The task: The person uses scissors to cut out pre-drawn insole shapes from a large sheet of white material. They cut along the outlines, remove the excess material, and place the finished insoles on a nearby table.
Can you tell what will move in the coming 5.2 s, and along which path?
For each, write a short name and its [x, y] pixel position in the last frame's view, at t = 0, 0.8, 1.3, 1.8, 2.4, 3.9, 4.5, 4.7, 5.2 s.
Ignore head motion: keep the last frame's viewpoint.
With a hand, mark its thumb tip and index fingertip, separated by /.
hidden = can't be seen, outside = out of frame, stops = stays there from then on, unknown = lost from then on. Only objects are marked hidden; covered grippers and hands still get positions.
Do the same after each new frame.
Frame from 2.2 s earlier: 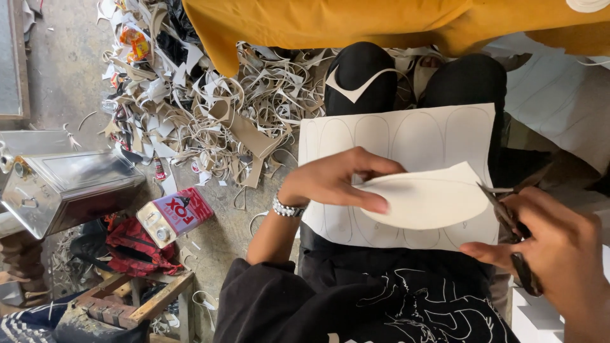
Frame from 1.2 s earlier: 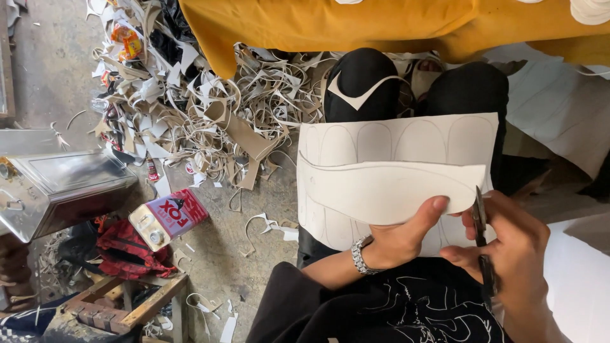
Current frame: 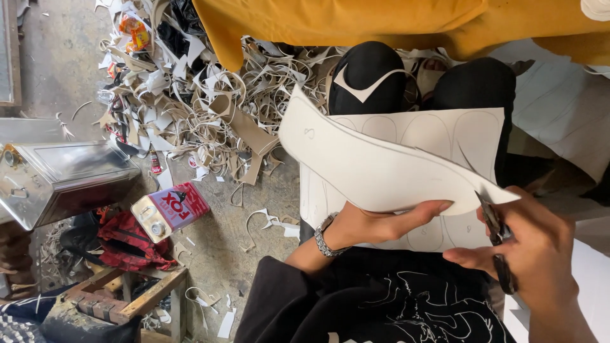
black-handled scissors: [496, 232] [499, 228] [502, 224] [497, 222] [493, 219] [486, 217] [485, 215] [485, 216] [477, 216]
white insole piece: [376, 170] [379, 159] [387, 151] [382, 143] [391, 142] [412, 154] [418, 160] [424, 163] [425, 161]
left hand: [412, 203]/[435, 195] [435, 212]/[443, 188] [442, 214]/[455, 184] [425, 185]/[434, 173] [443, 192]/[435, 186] [442, 188]/[439, 200] [448, 191]/[410, 217] [452, 197]/[415, 220] [429, 158]/[403, 196]
right hand: [445, 253]/[489, 229] [447, 252]/[495, 229] [448, 247]/[495, 219] [444, 242]/[488, 217] [444, 241]/[484, 207] [440, 238]/[483, 212] [437, 233]/[474, 208] [438, 233]/[476, 206] [433, 231]/[476, 214]

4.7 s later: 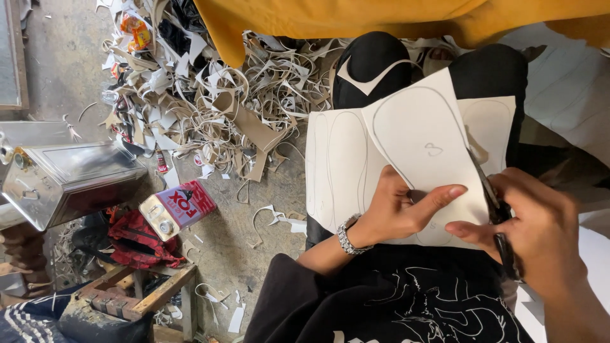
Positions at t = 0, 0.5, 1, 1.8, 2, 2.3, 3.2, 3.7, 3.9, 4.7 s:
black-handled scissors: [496, 210] [487, 209] [485, 206] [488, 202] [491, 200] [483, 208] [509, 219] [519, 217] [523, 218] [522, 211]
white insole piece: [431, 156] [432, 155] [430, 155] [439, 164] [440, 168] [441, 174] [448, 201] [442, 208] [432, 211] [429, 211]
left hand: [461, 192]/[423, 216] [437, 152]/[410, 191] [437, 159]/[406, 199] [445, 171]/[420, 206] [444, 176]/[425, 205] [443, 166]/[428, 178] [466, 192]/[455, 198] [462, 205]/[421, 210] [454, 209]/[424, 214] [455, 218]/[438, 212]
right hand: [446, 228]/[485, 200] [441, 226]/[486, 208] [437, 221]/[480, 198] [439, 218]/[479, 189] [441, 213]/[482, 196] [439, 223]/[485, 207] [457, 241]/[517, 223] [460, 236]/[524, 217] [466, 244]/[535, 223] [468, 242]/[538, 219]

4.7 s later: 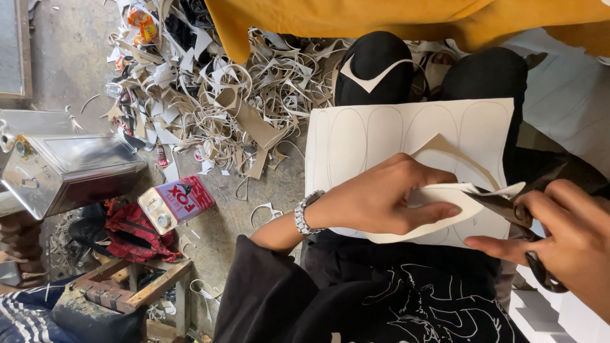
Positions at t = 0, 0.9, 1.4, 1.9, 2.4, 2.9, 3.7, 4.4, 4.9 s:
black-handled scissors: [520, 215] [493, 222] [509, 221] [514, 227] [517, 220] [508, 221] [495, 214] [477, 219] [474, 217]
white insole piece: [431, 210] [390, 191] [370, 193] [368, 181] [371, 159] [384, 146] [396, 146] stops
left hand: [456, 217]/[439, 212] [467, 187]/[465, 208] [455, 198]/[450, 197] [441, 203]/[442, 205] [413, 190]/[452, 207] [447, 211]/[457, 186] [445, 204]/[455, 195] [420, 172]/[400, 208] [431, 177]/[423, 198]
right hand: [467, 244]/[536, 223] [446, 228]/[486, 207] [448, 236]/[512, 223] [457, 246]/[519, 227] [458, 247]/[527, 230] [456, 242]/[527, 231] [444, 237]/[512, 224] [427, 240]/[474, 208] [425, 235]/[469, 206]

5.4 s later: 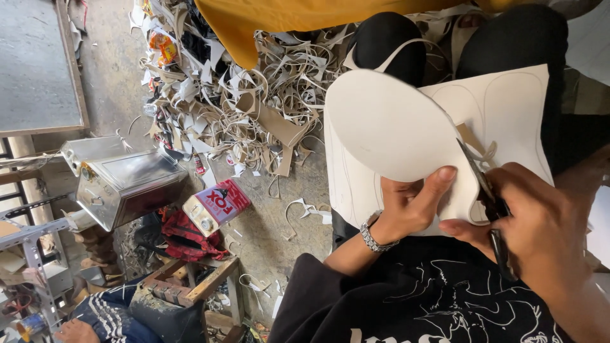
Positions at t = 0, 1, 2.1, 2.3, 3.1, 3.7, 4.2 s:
black-handled scissors: [493, 202] [497, 197] [542, 156] [513, 161] [506, 140] [508, 141] [590, 127]
white insole piece: [405, 135] [417, 133] [422, 107] [456, 90] outside outside hidden
curved beige offcut strip: [467, 134] [467, 134] [467, 134] [467, 134] [467, 134] [467, 134] [453, 134]
left hand: [448, 166]/[431, 196] [455, 173]/[454, 182] [453, 156]/[450, 170] [463, 142]/[462, 128] outside outside [424, 151]/[438, 124]
right hand: [437, 225]/[480, 189] [442, 221]/[491, 189] [502, 163]/[505, 160] [479, 157]/[481, 154] [490, 134]/[466, 140] [502, 136]/[473, 139] [596, 121]/[547, 128]

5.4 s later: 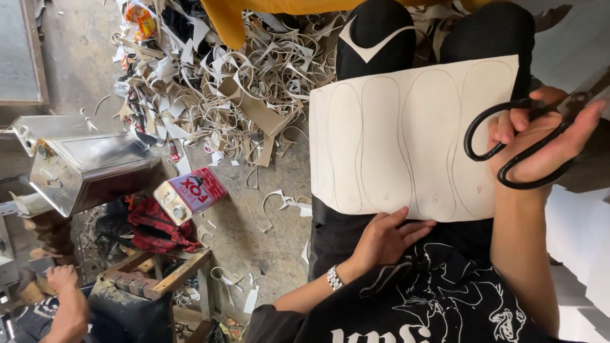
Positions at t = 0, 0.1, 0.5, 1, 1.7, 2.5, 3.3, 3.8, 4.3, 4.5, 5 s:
black-handled scissors: [548, 124] [545, 126] [592, 197] [514, 238] [508, 211] [513, 206] [508, 223] [534, 248] [529, 236] [513, 216] [508, 212]
large white sheet with insole outlines: [410, 143] [410, 142] [433, 111] [441, 97] [439, 98] [442, 106] [433, 109] [434, 108] [434, 108] [437, 107] [440, 108]
left hand: [406, 209]/[423, 215] [414, 202]/[424, 201] [443, 180]/[434, 185] [474, 155]/[481, 182] [478, 154]/[485, 185] [480, 164]/[483, 194] [477, 165]/[483, 201] [477, 166]/[479, 205] [476, 166]/[473, 208] [477, 169]/[468, 205] [475, 171]/[462, 208]
right hand: [601, 115]/[533, 99] [601, 115]/[526, 102] [596, 201]/[547, 187] [490, 241]/[494, 237] [481, 213]/[495, 225] [484, 212]/[500, 211] [487, 222]/[492, 212] [516, 254]/[516, 261] [517, 241]/[513, 250] [505, 222]/[499, 234] [480, 218]/[496, 226]

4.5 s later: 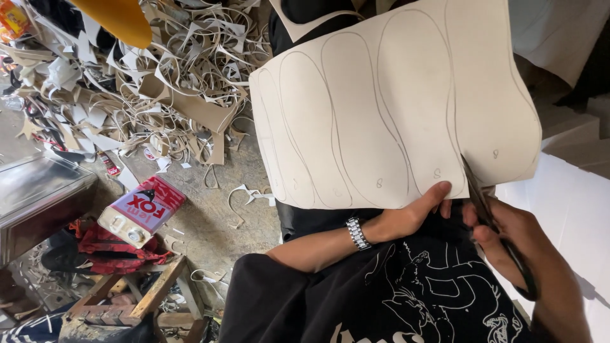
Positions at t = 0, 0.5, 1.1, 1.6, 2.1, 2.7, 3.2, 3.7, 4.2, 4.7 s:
black-handled scissors: [484, 215] [479, 211] [474, 205] [472, 198] [475, 195] [477, 190] [473, 196] [467, 190] [476, 192] [481, 188]
large white sheet with insole outlines: [398, 112] [401, 113] [405, 113] [406, 117] [410, 116] [414, 111] [415, 109] [411, 110] [421, 115] [427, 114]
left hand: [448, 182]/[442, 217] [447, 183]/[436, 219] [451, 186]/[435, 219] [454, 188]/[436, 221] [454, 193]/[451, 197] [423, 193]/[450, 170] [426, 191]/[458, 173] [406, 189]/[455, 174] [414, 194]/[467, 179] [428, 206]/[471, 184]
right hand: [479, 228]/[471, 231] [453, 223]/[468, 222] [448, 211]/[452, 201] [449, 200]/[453, 200] [462, 202]/[445, 168] [472, 202]/[441, 188] [447, 199]/[452, 177] [451, 198]/[456, 184] [450, 192]/[457, 178] [464, 189]/[466, 183]

